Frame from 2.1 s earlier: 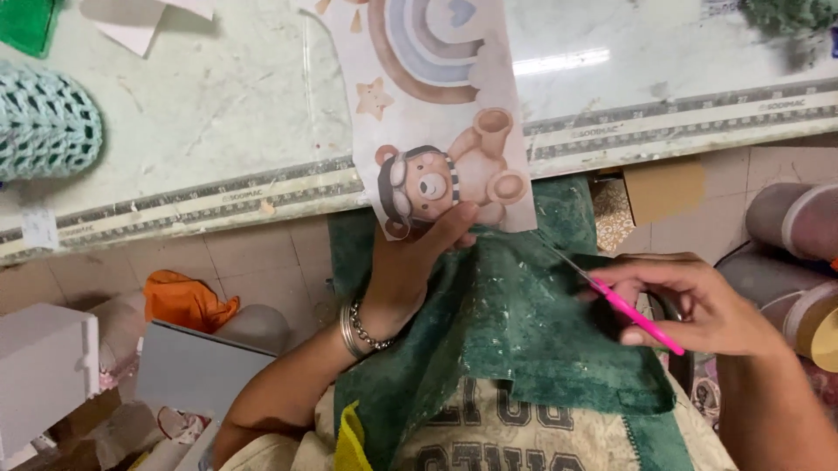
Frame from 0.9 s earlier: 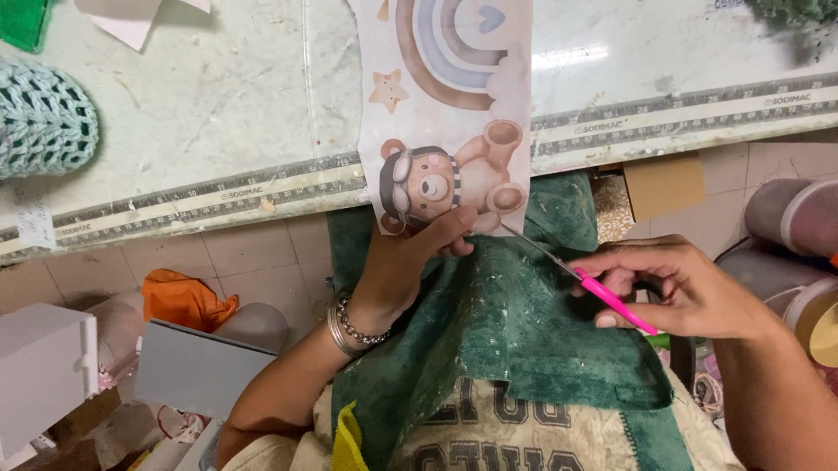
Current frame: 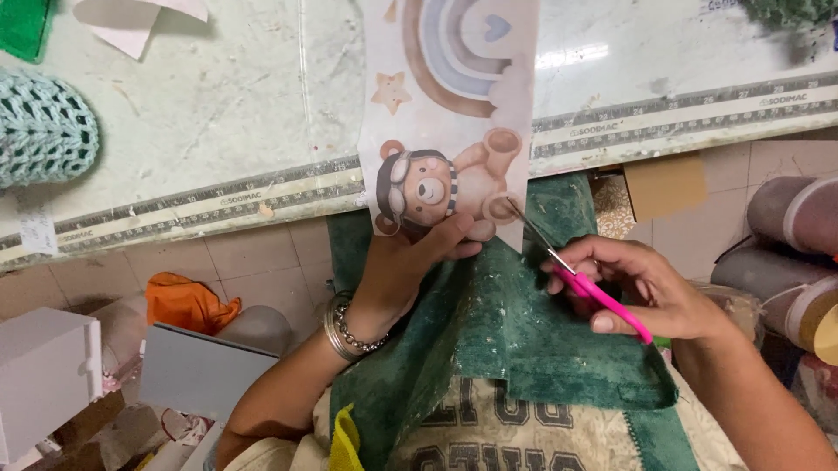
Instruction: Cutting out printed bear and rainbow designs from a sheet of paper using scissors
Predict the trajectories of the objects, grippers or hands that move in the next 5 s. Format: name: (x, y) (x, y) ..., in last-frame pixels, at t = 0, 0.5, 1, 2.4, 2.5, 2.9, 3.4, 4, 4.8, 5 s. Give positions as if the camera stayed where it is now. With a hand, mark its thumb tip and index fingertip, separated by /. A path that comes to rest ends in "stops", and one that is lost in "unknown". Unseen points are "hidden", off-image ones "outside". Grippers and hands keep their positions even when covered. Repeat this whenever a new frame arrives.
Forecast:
pink-handled scissors: (576, 276) (540, 280) (530, 274) (526, 272) (526, 271) (524, 271) (517, 269) stops
left hand: (462, 221)/(463, 192) (454, 228)/(461, 215) (449, 238)/(457, 224) (446, 234)/(453, 235) (446, 234)/(453, 234) (444, 234)/(452, 234) (447, 235)/(453, 227) (446, 234)/(450, 232) (452, 232)/(457, 219) (452, 225)/(455, 210)
right hand: (591, 328)/(551, 271) (558, 325)/(517, 274) (555, 317)/(513, 272) (552, 315)/(517, 265) (552, 314)/(515, 265) (550, 315)/(514, 264) (542, 308)/(503, 265) (539, 306)/(502, 263) (538, 307)/(505, 265) (540, 313)/(505, 273)

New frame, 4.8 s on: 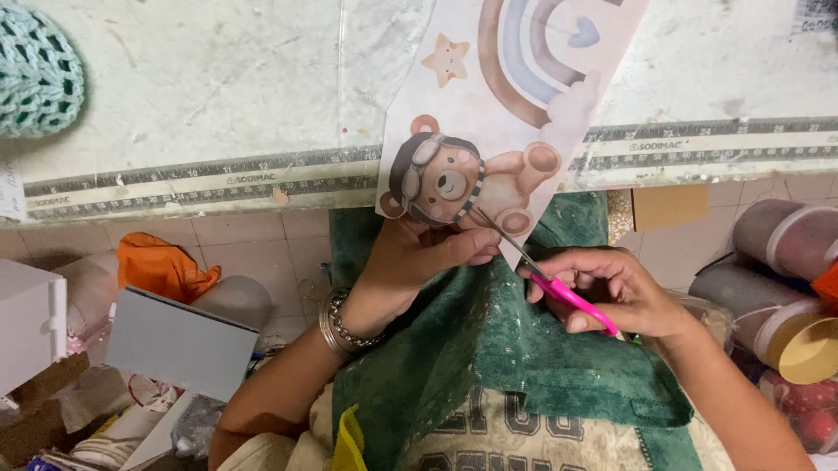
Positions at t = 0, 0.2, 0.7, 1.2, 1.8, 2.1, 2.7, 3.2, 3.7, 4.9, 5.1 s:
paper sheet with bear and rainbow prints: (505, 99) (489, 92) (435, 75) (448, 84) (455, 82) (461, 83) (463, 81) (464, 80) (465, 79) (462, 79) (455, 107)
pink-handled scissors: (547, 280) (551, 282) (561, 285) (558, 287) (551, 266) (552, 263) (549, 261) (549, 259) (549, 259) (580, 254) (599, 264)
left hand: (488, 240)/(492, 225) (491, 233)/(494, 216) (490, 218)/(485, 177) (503, 233)/(500, 189) (519, 224)/(518, 212) (519, 228)/(523, 218) (523, 224)/(521, 206) (522, 228)/(523, 202) (516, 228)/(518, 205) (473, 227)/(494, 215) (498, 250)/(512, 233)
right hand: (568, 326)/(532, 276) (572, 335)/(533, 285) (586, 341)/(545, 285) (581, 342)/(538, 280) (554, 330)/(525, 264) (560, 328)/(525, 265) (559, 325)/(524, 264) (563, 320)/(527, 263) (562, 321)/(525, 266) (598, 324)/(545, 254) (619, 340)/(562, 261)

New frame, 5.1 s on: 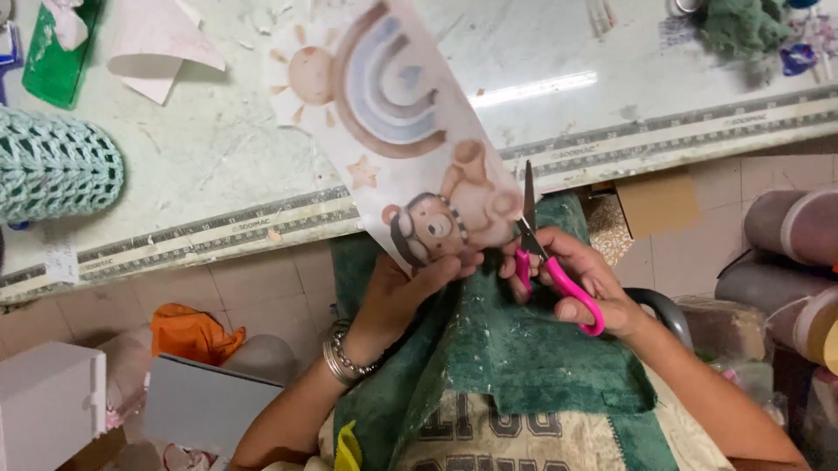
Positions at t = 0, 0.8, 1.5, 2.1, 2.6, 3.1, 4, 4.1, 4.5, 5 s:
paper sheet with bear and rainbow prints: (399, 147) (420, 166) (399, 177) (388, 169) (413, 174) (375, 169) (392, 193) (387, 197) (385, 200) (388, 206)
pink-handled scissors: (541, 255) (603, 266) (616, 269) (630, 241) (606, 245) (569, 267) (581, 266) stops
left hand: (453, 254)/(465, 240) (437, 228)/(451, 224) (443, 250)/(445, 242) (462, 244)/(460, 230) (450, 239)/(447, 214) (467, 250)/(443, 214) (498, 272)/(467, 236) (498, 272)/(462, 232) (499, 272)/(453, 228) (501, 273)/(439, 226)
right hand: (563, 315)/(515, 259) (632, 353)/(552, 249) (617, 360)/(554, 241) (584, 318)/(581, 219) (558, 314)/(565, 227) (536, 326)/(534, 258) (541, 320)/(542, 246) (540, 322)/(541, 249) (534, 317)/(544, 238) (534, 317)/(541, 240)

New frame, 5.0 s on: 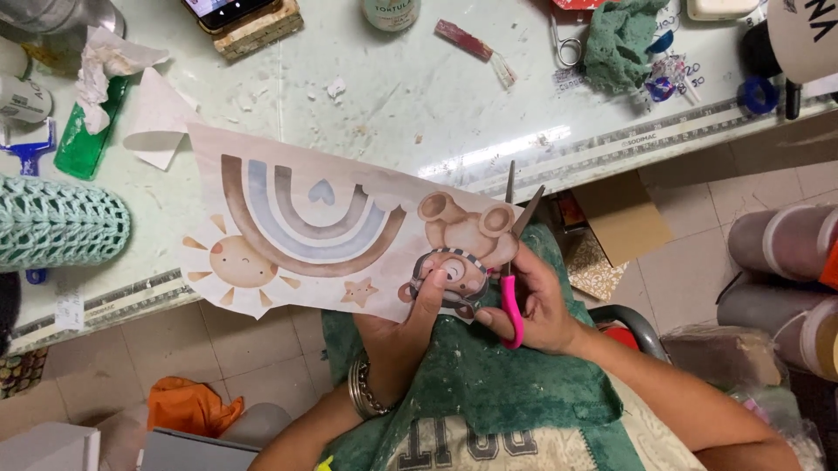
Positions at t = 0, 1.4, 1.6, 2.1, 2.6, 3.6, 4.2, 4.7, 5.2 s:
paper sheet with bear and rainbow prints: (343, 226) (325, 236) (323, 240) (326, 241) (322, 240) (339, 245) (388, 249) stops
left hand: (445, 277)/(389, 241) (430, 273)/(375, 236) (432, 273)/(383, 238) (436, 276)/(391, 244) (434, 272)/(392, 244) (450, 288)/(416, 264) (445, 285)/(428, 268) (448, 283)/(428, 267) (449, 284)/(397, 254)

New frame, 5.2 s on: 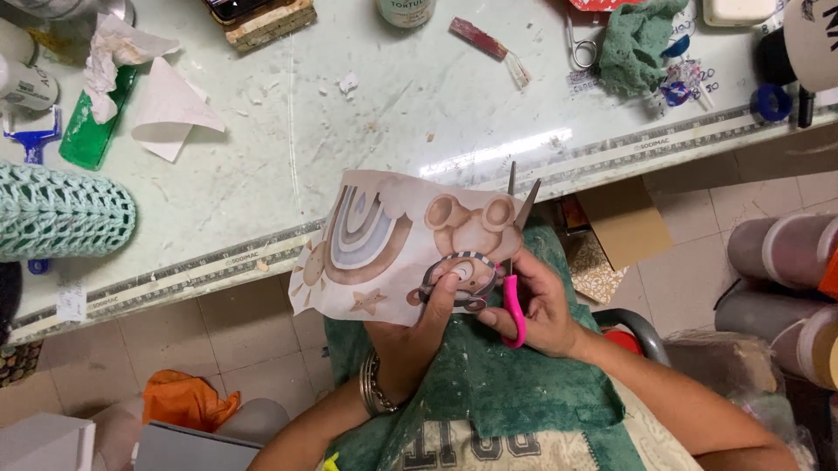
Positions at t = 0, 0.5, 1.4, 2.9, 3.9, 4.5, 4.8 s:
left hand: (459, 284)/(407, 253) (454, 278)/(426, 282) (445, 275)/(377, 245) (452, 277)/(406, 244) (459, 281)/(421, 252) (458, 285)/(439, 266) (459, 283)/(432, 260)
right hand: (480, 314)/(481, 244) (478, 316)/(475, 262) (480, 317)/(478, 273) (478, 314)/(478, 264) (479, 314)/(478, 250) stops

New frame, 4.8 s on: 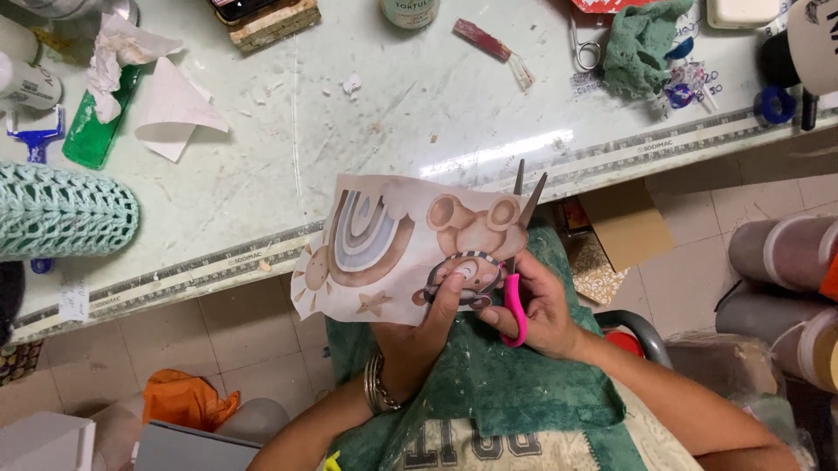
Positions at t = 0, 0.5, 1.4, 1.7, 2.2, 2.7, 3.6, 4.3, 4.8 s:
paper sheet with bear and rainbow prints: (401, 249) (398, 248) (395, 243) (394, 241) (392, 238) (389, 232) (386, 225) (381, 215) (379, 214)
pink-handled scissors: (512, 262) (511, 262) (507, 261) (507, 261) (507, 263) (505, 265) (498, 269) stops
left hand: (462, 285)/(435, 262) (462, 285)/(416, 254) (453, 276)/(397, 244) (449, 274)/(406, 244) (442, 272)/(390, 239) (450, 271)/(377, 238) (427, 264)/(349, 233) (402, 262)/(318, 224) (393, 258)/(306, 221)
right hand: (481, 314)/(482, 250) (481, 314)/(480, 251) (483, 314)/(481, 271) (483, 314)/(481, 266) (484, 317)/(479, 277) (481, 315)/(477, 276) (477, 317)/(473, 277) (475, 319)/(471, 283) (475, 320)/(470, 283)

